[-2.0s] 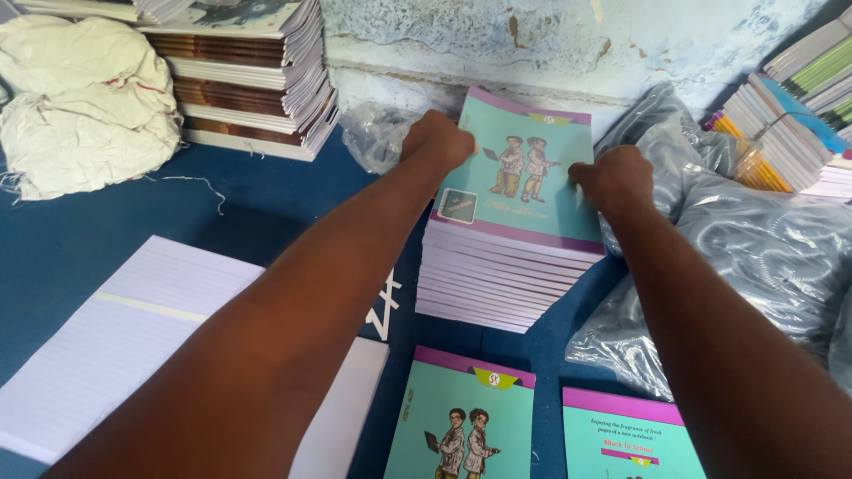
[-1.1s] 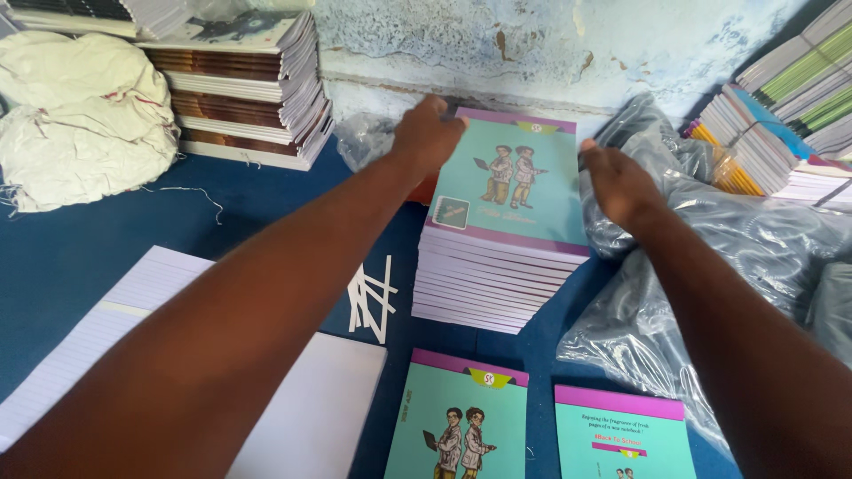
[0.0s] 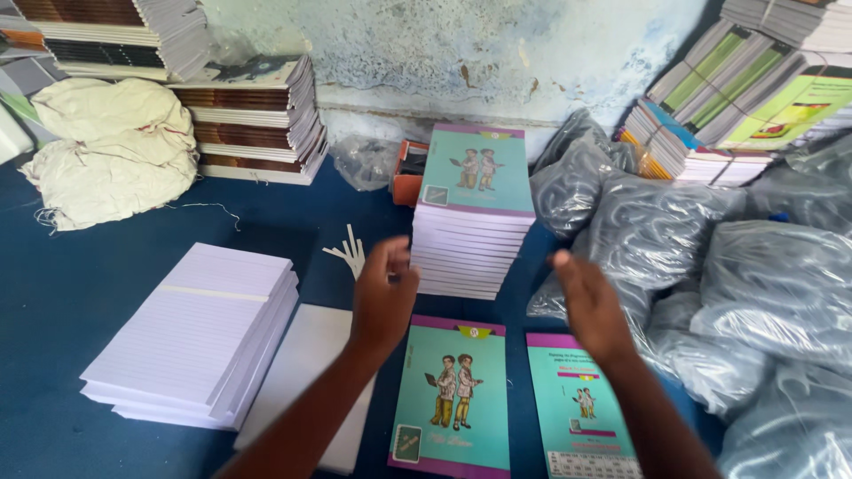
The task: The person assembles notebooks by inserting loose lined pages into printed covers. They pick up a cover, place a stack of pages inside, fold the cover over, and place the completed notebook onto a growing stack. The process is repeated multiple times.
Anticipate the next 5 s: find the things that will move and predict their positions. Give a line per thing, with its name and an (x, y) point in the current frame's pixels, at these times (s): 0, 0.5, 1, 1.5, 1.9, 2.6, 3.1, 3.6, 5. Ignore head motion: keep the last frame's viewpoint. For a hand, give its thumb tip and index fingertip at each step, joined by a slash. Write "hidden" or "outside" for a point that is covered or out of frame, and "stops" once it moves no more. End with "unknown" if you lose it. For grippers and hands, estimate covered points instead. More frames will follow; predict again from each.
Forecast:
white paper strip: (214, 293) (214, 293) (214, 293) (214, 293) (214, 293) (205, 301) (329, 279) (376, 362) (361, 293)
left hand: (415, 272)/(408, 245) (410, 422)/(402, 402) (404, 454)/(395, 427) (293, 342)/(288, 316) (270, 346)/(263, 300) (263, 344)/(261, 306) (303, 307)/(289, 267) (312, 371)/(314, 349) (312, 358)/(314, 352)
right hand: (563, 263)/(554, 262) (516, 398)/(513, 407) (479, 434)/(478, 437) (474, 438)/(476, 437) (469, 435)/(475, 436) (470, 437)/(476, 436) (467, 433)/(474, 435) (466, 400)/(458, 409) (379, 315)/(380, 311)

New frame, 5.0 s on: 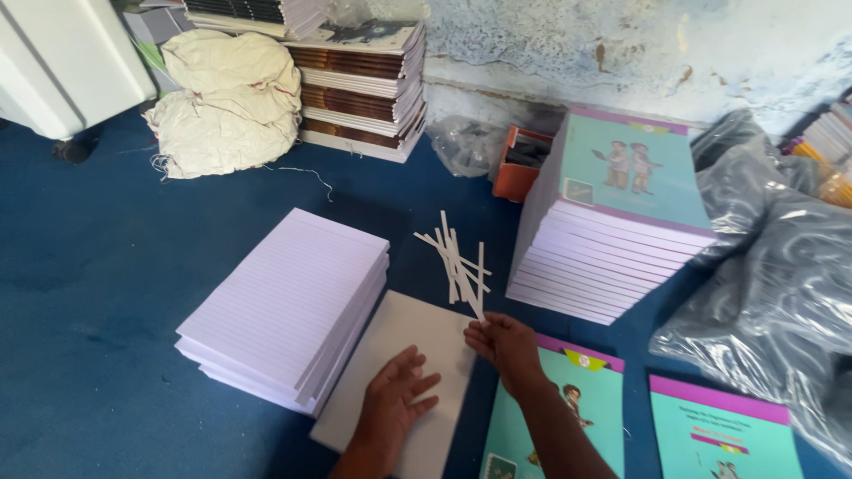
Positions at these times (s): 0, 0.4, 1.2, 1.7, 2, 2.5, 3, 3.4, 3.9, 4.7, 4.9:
white paper strip: (470, 293) (461, 258) (462, 276) hidden hidden hidden hidden hidden hidden hidden hidden
left hand: (418, 363)/(414, 352) (425, 358)/(424, 356) (426, 363)/(431, 357) (429, 389)/(431, 376) (432, 405)/(432, 391) (364, 319)/(351, 291) (347, 310)/(333, 293) (350, 307)/(334, 295) (349, 297)/(334, 279) (349, 299)/(353, 281) (339, 311)/(350, 279)
right hand: (489, 322)/(486, 316) (475, 277)/(473, 268) (487, 318)/(487, 305) (520, 408)/(520, 388) (522, 435)/(523, 413) (528, 443)/(530, 425) (531, 442)/(532, 422) stops

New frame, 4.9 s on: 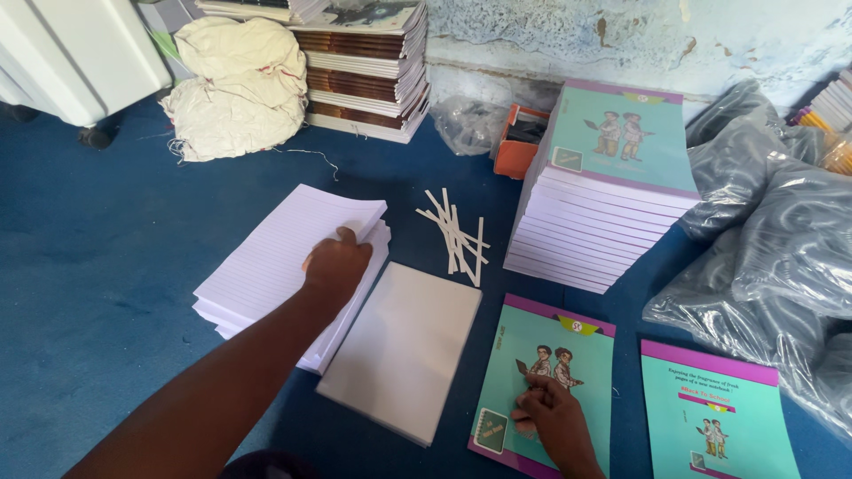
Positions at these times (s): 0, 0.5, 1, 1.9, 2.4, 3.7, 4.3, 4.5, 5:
bundle of lined pages: (293, 259) (286, 253) (309, 197) (510, 326) (544, 398) (617, 410) (613, 406) (608, 408) (584, 409)
teal front cover with two students: (547, 383) (547, 383) (547, 383) (547, 383) hidden (515, 365) (508, 327) (491, 305) (468, 258)
left hand: (341, 277)/(351, 248) (329, 255)/(333, 236) (294, 194)/(311, 181) (471, 302)/(493, 269) (500, 374)/(504, 343) (498, 415)/(479, 383) (460, 343)/(454, 347) (441, 331)/(434, 336) (413, 314)/(412, 309)
right hand: (526, 394)/(528, 380) (524, 396)/(529, 381) (527, 394)/(529, 381) (560, 363)/(537, 352) (582, 424)/(596, 421) (652, 438)/(667, 430) (649, 434)/(670, 434) (643, 434)/(656, 424) (618, 434)/(632, 427)

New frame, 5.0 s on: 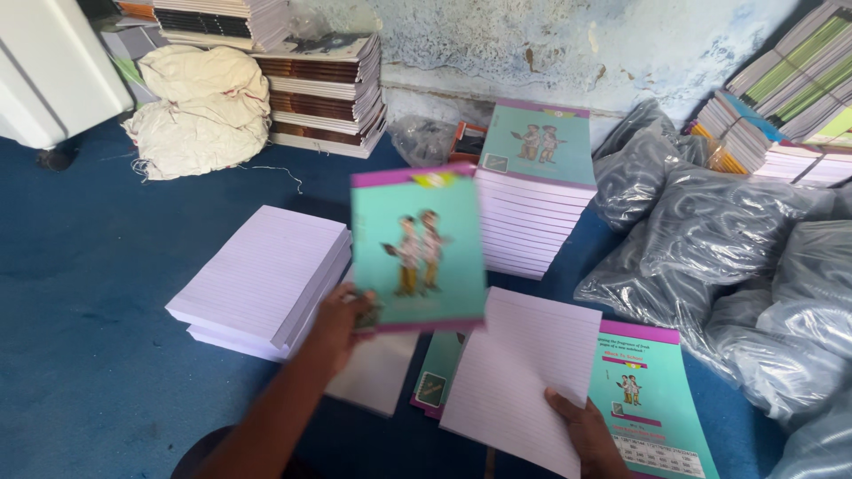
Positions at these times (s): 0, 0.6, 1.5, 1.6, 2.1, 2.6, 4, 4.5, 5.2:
bundle of lined pages: (523, 377) (504, 385) (498, 383) (497, 379) (497, 381) (499, 381) hidden hidden hidden
teal front cover with two students: (418, 250) (487, 363) (494, 367) (495, 371) (497, 374) (499, 374) (492, 375) stops
left hand: (371, 297)/(371, 294) (435, 373)/(437, 369) (445, 376)/(446, 368) (446, 377)/(447, 369) (449, 377)/(446, 368) (451, 374)/(442, 361) (457, 384)/(454, 368) (455, 392)/(451, 370) (458, 392)/(453, 372)
right hand: (548, 390)/(563, 388) (532, 389)/(525, 384) (535, 385)/(526, 389) (557, 372)/(532, 381) (528, 379)/(524, 392) (524, 385)/(524, 388) (521, 389)/(520, 386) (529, 390)/(525, 398) (577, 425)/(609, 416)

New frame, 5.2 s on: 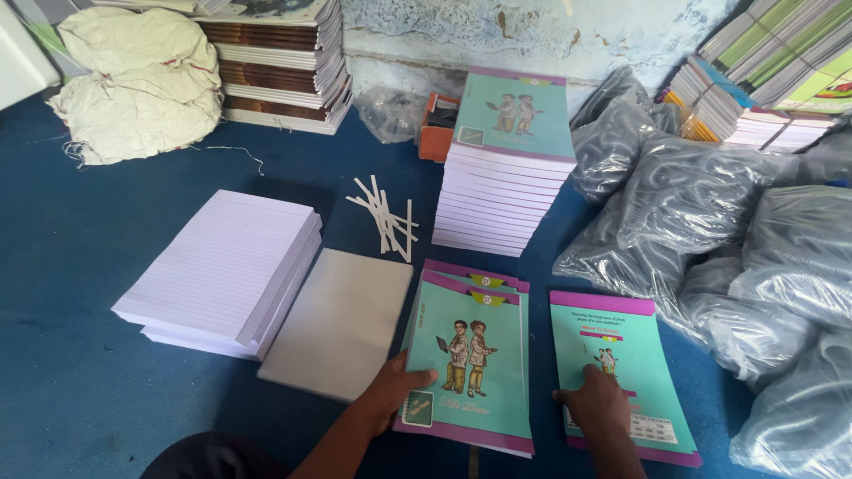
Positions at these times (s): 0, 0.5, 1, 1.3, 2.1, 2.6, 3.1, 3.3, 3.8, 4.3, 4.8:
teal front cover with two students: (467, 359) (467, 360) (467, 361) (469, 361) (432, 310) (435, 318) (461, 341) (467, 346) stops
teal back cover with table: (615, 370) (622, 373) (655, 363) (627, 351) (579, 333) (500, 356) (473, 362) stops
left hand: (434, 376)/(430, 354) (435, 375)/(429, 354) (435, 376)/(428, 353) (437, 376)/(428, 352) (399, 335)/(404, 322) (402, 344)/(407, 333) (427, 361)/(425, 348) (434, 363)/(431, 351) (434, 366)/(426, 350) (433, 363)/(423, 342) (436, 362)/(429, 343)
right hand: (552, 398)/(583, 386) (597, 375)/(598, 373) (659, 352)/(653, 338) (670, 344)/(676, 323) (633, 345)/(631, 335) (539, 353)/(532, 346) (529, 360)/(514, 353) (532, 356)/(516, 355) (521, 347)/(507, 364) (518, 348)/(513, 364) (517, 354)/(513, 365)

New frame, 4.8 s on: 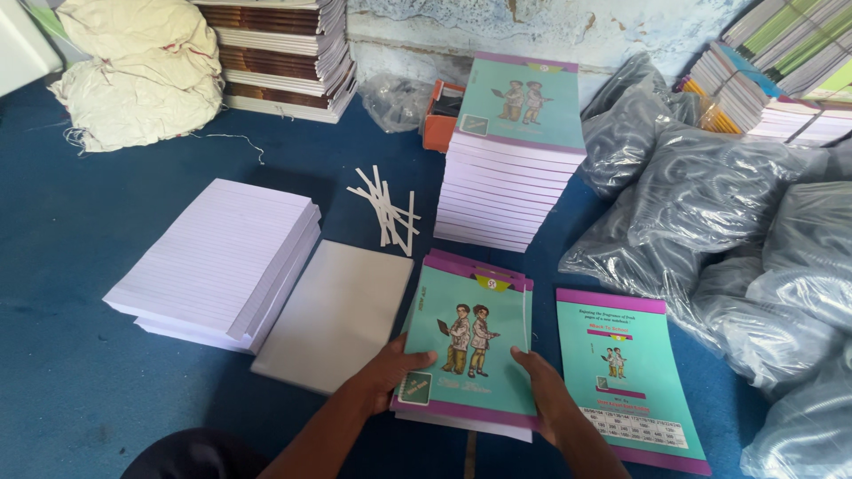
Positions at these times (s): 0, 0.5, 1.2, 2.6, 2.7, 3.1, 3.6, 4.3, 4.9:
translucent plastic sheet: (335, 315) (335, 315) (335, 315) (352, 318) (354, 320) (359, 322) (456, 355) (491, 352) (485, 351)
left hand: (435, 356)/(429, 336) (434, 355)/(430, 347) (388, 369)/(358, 347) (367, 333)/(355, 349) (367, 337)/(357, 346) (363, 330)/(355, 339) (460, 354)/(453, 358) (519, 373)/(498, 375) (481, 389)/(481, 360)
right hand: (519, 350)/(515, 360) (497, 365)/(513, 356) (495, 363)/(509, 355) (501, 362)/(516, 349) (502, 362)/(516, 349) (502, 362)/(517, 349) (501, 363)/(514, 349) (507, 363)/(515, 346) (525, 348)/(509, 355)

